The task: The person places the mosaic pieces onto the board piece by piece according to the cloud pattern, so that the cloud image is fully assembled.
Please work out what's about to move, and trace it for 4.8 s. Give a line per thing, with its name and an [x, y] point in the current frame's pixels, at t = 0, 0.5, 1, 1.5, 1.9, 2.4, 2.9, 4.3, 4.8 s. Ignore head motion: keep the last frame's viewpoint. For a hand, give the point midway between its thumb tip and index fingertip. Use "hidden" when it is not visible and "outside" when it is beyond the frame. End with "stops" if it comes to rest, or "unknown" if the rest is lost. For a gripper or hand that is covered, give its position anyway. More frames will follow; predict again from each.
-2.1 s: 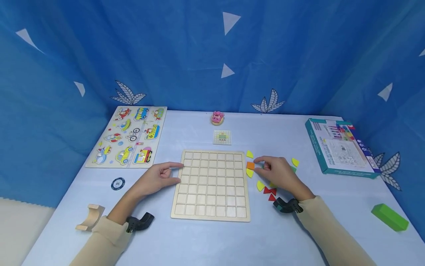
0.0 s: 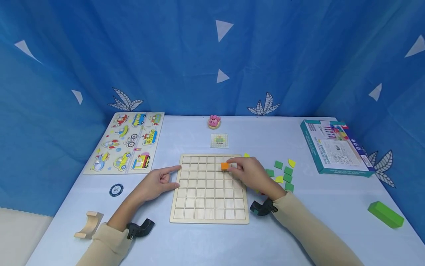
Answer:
orange square tile: [225, 167] [212, 166] stops
yellow quarter-circle tile: [280, 180] [280, 180] [280, 180] [280, 180] [280, 180] [280, 180] [280, 180] [277, 178] [267, 176]
right hand: [227, 168] [213, 166] [212, 167] [212, 166] [219, 163] [263, 168] [289, 181] [279, 183] [269, 181]

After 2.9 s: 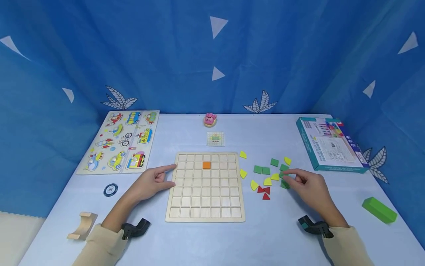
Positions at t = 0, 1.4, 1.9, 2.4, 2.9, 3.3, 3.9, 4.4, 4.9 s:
yellow quarter-circle tile: [275, 177] [273, 176] [263, 174] [223, 168] [217, 163] [216, 165] stops
right hand: [285, 179] [275, 181] [266, 179] [225, 173] [218, 167] [216, 169] [217, 170] [219, 169] [260, 175]

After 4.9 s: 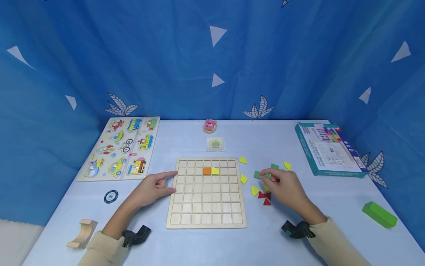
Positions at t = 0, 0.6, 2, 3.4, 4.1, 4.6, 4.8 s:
yellow quarter-circle tile: [266, 188] [267, 187] [271, 185] [234, 179] [226, 177] stops
right hand: [260, 179] [270, 190] [273, 189] [235, 184] [226, 183] stops

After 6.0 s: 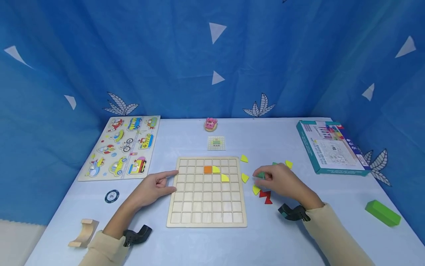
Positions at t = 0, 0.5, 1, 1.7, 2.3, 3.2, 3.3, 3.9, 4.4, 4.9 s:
yellow quarter-circle tile: [256, 190] [255, 189] [249, 189] [249, 187] [249, 189] [225, 189] stops
right hand: [255, 183] [258, 195] [252, 192] [249, 190] [246, 191] [224, 192] [223, 191] [226, 189] [230, 185] [257, 171]

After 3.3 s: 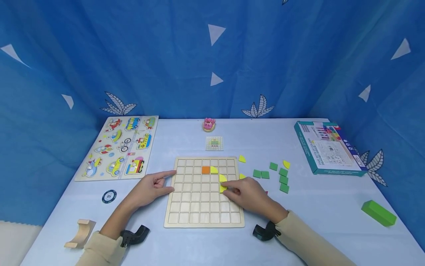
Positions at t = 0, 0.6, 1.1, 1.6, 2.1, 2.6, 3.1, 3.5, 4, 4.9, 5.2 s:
yellow quarter-circle tile: [242, 176] [242, 176] [242, 176] [242, 176] [242, 176] [242, 178] [243, 178] [244, 177] [232, 169] [198, 170] [197, 170]
right hand: [221, 191] [224, 189] [228, 185] [255, 171] [251, 175] [241, 179] [242, 180] [243, 180] [232, 172] [196, 171] [196, 172]

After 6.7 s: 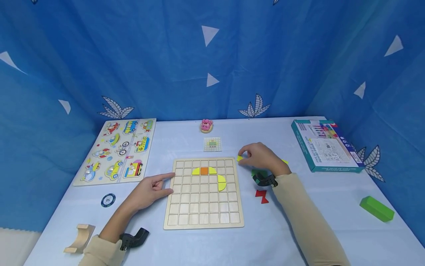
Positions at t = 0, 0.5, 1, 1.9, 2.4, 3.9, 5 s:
yellow quarter-circle tile: [240, 158] [238, 159] [241, 156] [223, 161] [195, 178] [186, 180] [186, 179]
right hand: [239, 161] [236, 163] [242, 159] [224, 163] [196, 179] [186, 180] [186, 180]

